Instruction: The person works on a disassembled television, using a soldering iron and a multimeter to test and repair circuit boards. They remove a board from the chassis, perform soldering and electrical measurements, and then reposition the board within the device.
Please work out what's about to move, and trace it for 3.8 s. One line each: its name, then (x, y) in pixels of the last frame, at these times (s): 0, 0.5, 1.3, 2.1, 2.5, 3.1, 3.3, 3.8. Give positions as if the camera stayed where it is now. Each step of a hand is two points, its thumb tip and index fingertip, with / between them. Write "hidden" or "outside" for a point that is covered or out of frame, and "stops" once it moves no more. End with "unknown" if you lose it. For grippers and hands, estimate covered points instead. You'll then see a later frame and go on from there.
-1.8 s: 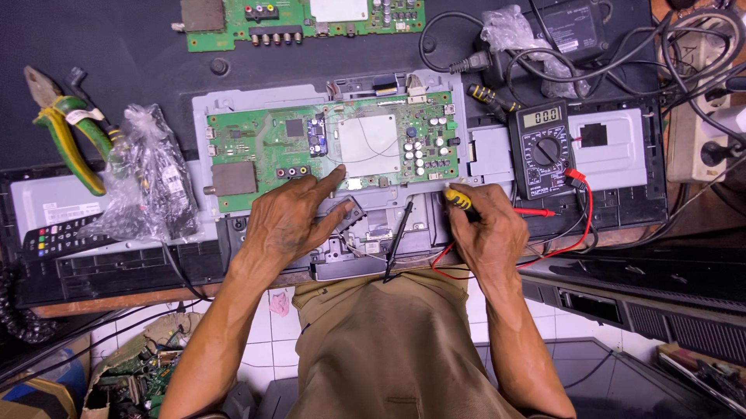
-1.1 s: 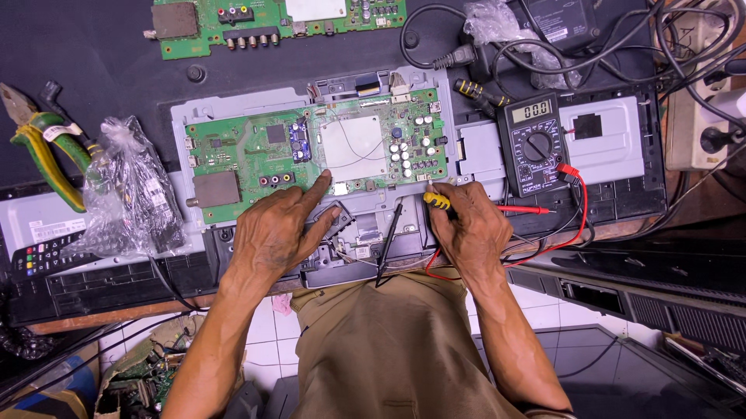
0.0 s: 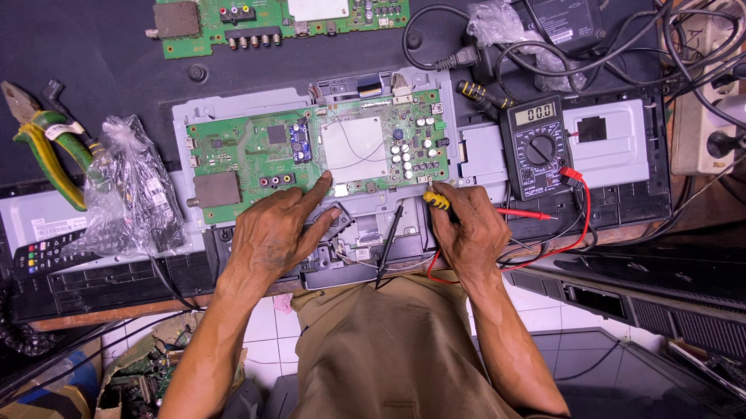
yellow and black screwdriver: (445, 205) (447, 204) (443, 205) (447, 204) (461, 193) (463, 192) stops

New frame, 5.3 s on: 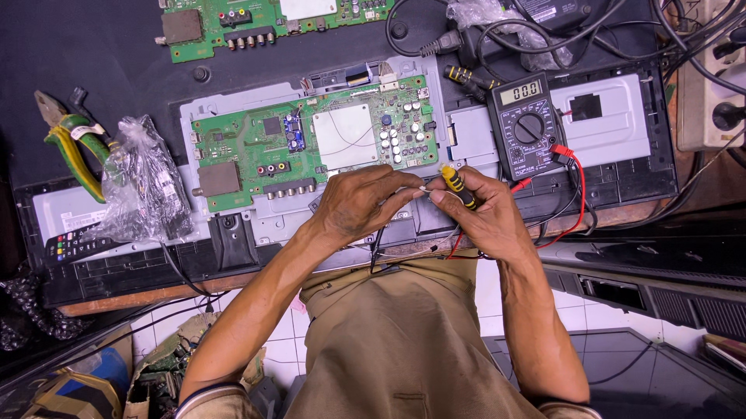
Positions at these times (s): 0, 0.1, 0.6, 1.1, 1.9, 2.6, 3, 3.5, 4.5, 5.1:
yellow and black screwdriver: (463, 193) (463, 193) (443, 204) (438, 209) (441, 227) (445, 228) (444, 229) (443, 229) (432, 187) (427, 182)
thin wire with small white connector: (424, 189) (424, 188) (419, 186) (418, 184) (423, 193) (421, 195) (419, 199) (421, 197) (417, 168) (415, 157)
left hand: (417, 186)/(424, 186) (420, 186)/(424, 184) (406, 187)/(411, 187) (409, 188)/(417, 183) (415, 193)/(419, 189) (417, 192)/(427, 195) (414, 193)/(418, 201) (416, 192)/(414, 198) (394, 177)/(399, 143) (394, 178)/(400, 148)
right hand: (434, 198)/(436, 189) (432, 197)/(433, 186) (428, 201)/(426, 186) (434, 202)/(429, 189) (432, 208)/(429, 202) (432, 209)/(432, 206) (430, 211)/(431, 206) (424, 207)/(427, 201) (427, 180)/(421, 167) (427, 176)/(418, 160)

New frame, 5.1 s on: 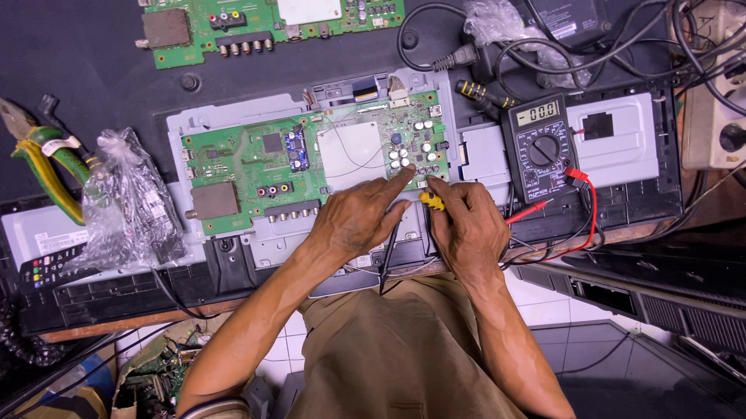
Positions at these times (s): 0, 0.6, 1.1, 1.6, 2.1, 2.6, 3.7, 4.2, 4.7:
yellow and black screwdriver: (439, 206) (443, 210) (525, 288) (404, 302) (359, 311) (310, 294) (239, 311) (246, 312) (246, 320)
thin wire with small white connector: (427, 179) (428, 180) (421, 203) hidden hidden hidden hidden hidden hidden
left hand: (405, 203)/(412, 171) (380, 203)/(407, 181) (348, 214)/(372, 194) (311, 234)/(333, 235) (334, 274)/(339, 255) (320, 265)/(325, 260) (305, 287)/(299, 272) (303, 298)/(297, 284) (303, 292)/(286, 283)
right hand: (439, 200)/(431, 183) (435, 205)/(434, 184) (574, 310)/(494, 219) (468, 304)/(383, 236) (406, 288)/(333, 263) (329, 252)/(271, 248) (288, 317)/(212, 258) (298, 318)/(221, 260) (288, 333)/(225, 273)

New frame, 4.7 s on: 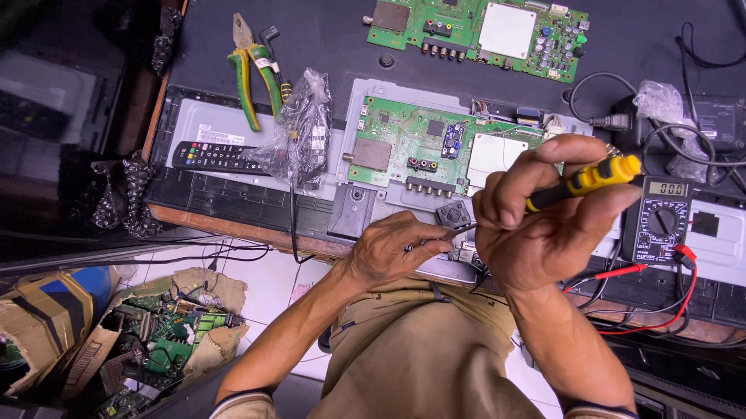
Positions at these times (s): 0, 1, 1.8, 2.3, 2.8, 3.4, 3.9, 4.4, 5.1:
yellow and black screwdriver: (554, 196) (526, 33) (511, 46) (507, 62) (510, 64) (516, 59) (521, 63) (516, 69) (511, 65)
left hand: (448, 247)/(445, 231) (469, 113)/(475, 109) (452, 115)/(487, 78) (476, 114)/(483, 101) (477, 111)/(477, 111) (488, 110)/(476, 107) (484, 112)/(479, 109) (482, 111)/(484, 106) (482, 117)/(476, 109)
right hand: (631, 198)/(545, 159) (505, 62)/(505, 51) (494, 77)/(494, 70) (484, 89)/(499, 87) (487, 84)/(492, 78) (500, 85)/(501, 41) (504, 89)/(499, 58) (497, 89)/(498, 83) (491, 89)/(496, 86)

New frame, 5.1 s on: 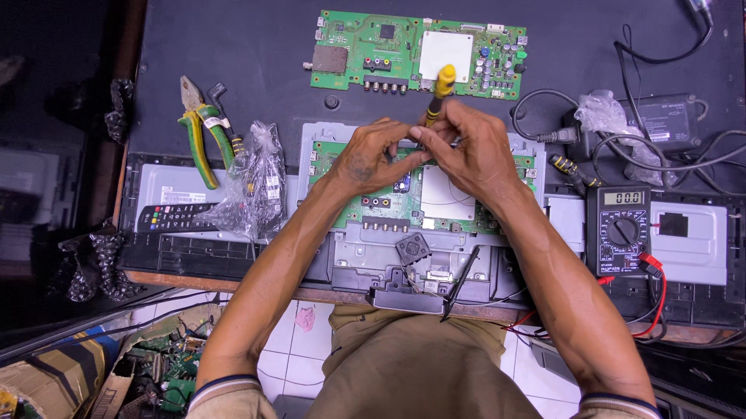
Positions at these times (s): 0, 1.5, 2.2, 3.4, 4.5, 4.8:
yellow and black screwdriver: (436, 105) (440, 102) (400, 168) (351, 202) (341, 197) (334, 207)
left hand: (423, 153)/(416, 146) (354, 212)/(365, 209) (346, 228)/(347, 222) (354, 232)/(349, 224) (348, 229)/(352, 214) (346, 229)/(345, 224)
right hand: (421, 130)/(426, 125) (422, 106)/(432, 63) (394, 170)/(407, 130) (351, 216)/(338, 173) (344, 207)/(324, 168) (325, 216)/(307, 186)

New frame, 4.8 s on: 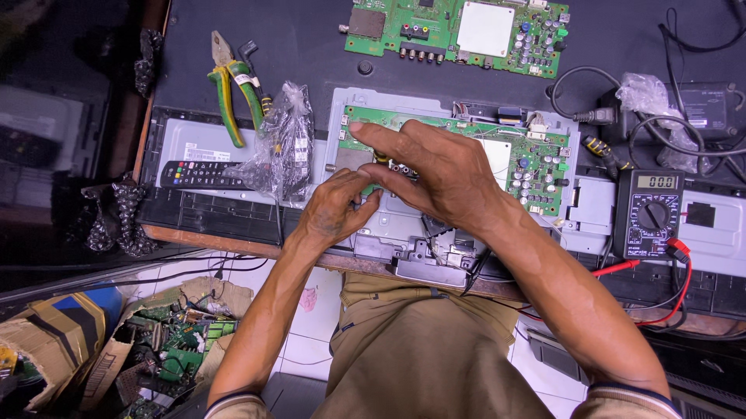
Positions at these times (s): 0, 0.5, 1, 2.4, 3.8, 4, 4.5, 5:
left hand: (376, 194)/(375, 188) (379, 185)/(384, 175) (379, 186)/(384, 175) (375, 183)/(380, 173) (365, 185)/(374, 187) (368, 185)/(373, 187) (368, 182)/(365, 195) (367, 183)/(367, 191)
right hand: (369, 166)/(360, 129) (382, 153)/(360, 121) (375, 156)/(366, 122) (381, 164)/(364, 116) (372, 162)/(355, 129) (390, 162)/(358, 128) (374, 166)/(353, 131) (382, 165)/(362, 128)

